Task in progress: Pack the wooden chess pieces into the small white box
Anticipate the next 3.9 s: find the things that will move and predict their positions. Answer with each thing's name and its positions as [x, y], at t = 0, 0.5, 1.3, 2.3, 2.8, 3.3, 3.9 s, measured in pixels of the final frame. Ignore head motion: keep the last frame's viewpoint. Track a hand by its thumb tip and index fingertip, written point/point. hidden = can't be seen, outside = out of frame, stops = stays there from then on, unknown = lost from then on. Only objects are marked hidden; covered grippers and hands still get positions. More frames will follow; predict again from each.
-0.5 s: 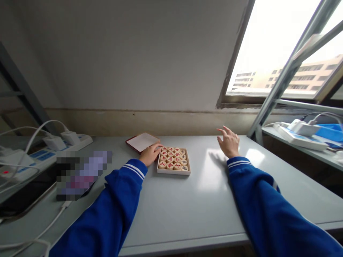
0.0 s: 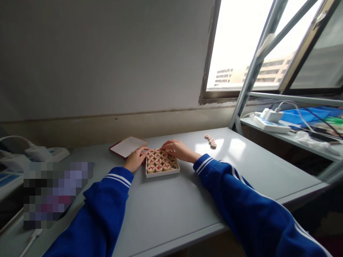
round wooden chess piece: hidden hidden hidden hidden [166, 167] [168, 164] [201, 148]
right hand: [167, 152]/[161, 150] [198, 139]/[195, 138] [165, 159]/[164, 153] [168, 161]/[165, 156] [202, 140]/[198, 137] [170, 169]/[164, 163] [199, 147]/[199, 142]

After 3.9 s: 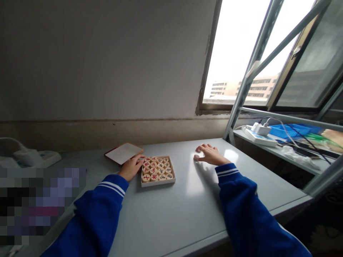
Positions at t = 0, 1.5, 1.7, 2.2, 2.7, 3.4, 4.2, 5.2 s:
right hand: [195, 156]/[195, 152] [201, 149]/[201, 142] [201, 148]/[201, 143] [203, 154]/[200, 150] [207, 153]/[207, 149] [154, 160]/[147, 156] [189, 149]/[185, 147] [200, 153]/[195, 151]

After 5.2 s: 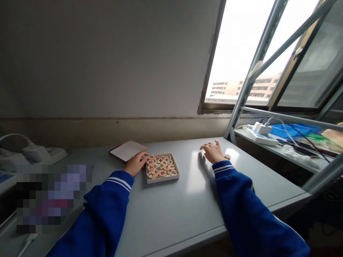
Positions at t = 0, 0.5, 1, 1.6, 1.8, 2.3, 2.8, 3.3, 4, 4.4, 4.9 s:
round wooden chess piece: [203, 152] [210, 152] hidden hidden hidden hidden hidden hidden hidden hidden hidden
round wooden chess piece: hidden hidden hidden [159, 174] [163, 171] [204, 162] [210, 154] [210, 154] [210, 154] hidden hidden
round wooden chess piece: hidden hidden hidden hidden hidden hidden [152, 159] [166, 151] [205, 152] stops
right hand: [202, 151]/[197, 150] [169, 165]/[165, 161] [202, 156]/[198, 154] [162, 178]/[157, 175] [162, 178]/[160, 173] [206, 161]/[203, 162] [162, 164]/[155, 157] [165, 153]/[165, 150] [161, 170]/[155, 165] [154, 169]/[151, 163] [153, 165]/[150, 161]

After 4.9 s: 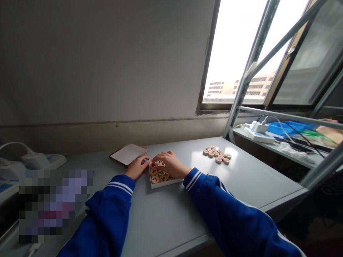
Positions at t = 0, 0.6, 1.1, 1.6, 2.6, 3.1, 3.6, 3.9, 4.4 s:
round wooden chess piece: [153, 163] [199, 156] [210, 156] [210, 156] hidden hidden hidden hidden hidden
round wooden chess piece: hidden [154, 175] [154, 175] [181, 162] hidden hidden hidden hidden hidden
round wooden chess piece: hidden [155, 180] [155, 180] [155, 180] [154, 178] [200, 159] [211, 159] stops
right hand: [155, 166]/[152, 162] [198, 156]/[196, 156] [167, 173]/[158, 168] [181, 165]/[180, 162] [155, 180]/[150, 179] [199, 159]/[199, 159] [180, 162]/[175, 159] [169, 160]/[168, 158] [171, 160]/[171, 156]

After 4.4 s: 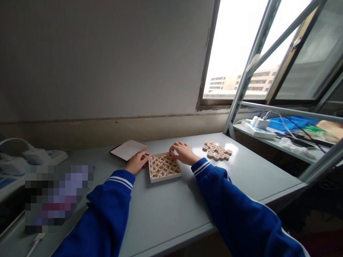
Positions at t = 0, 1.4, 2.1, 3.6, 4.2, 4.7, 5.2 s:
round wooden chess piece: [173, 156] [202, 149] hidden hidden hidden hidden hidden
round wooden chess piece: hidden [171, 160] [189, 155] hidden hidden hidden hidden
round wooden chess piece: hidden hidden [174, 167] [188, 159] hidden hidden hidden
right hand: [170, 157]/[170, 153] [169, 162]/[169, 160] [187, 154]/[188, 152] [185, 156]/[185, 153] [200, 155]/[198, 153] [176, 168]/[176, 164] [174, 174]/[174, 170]

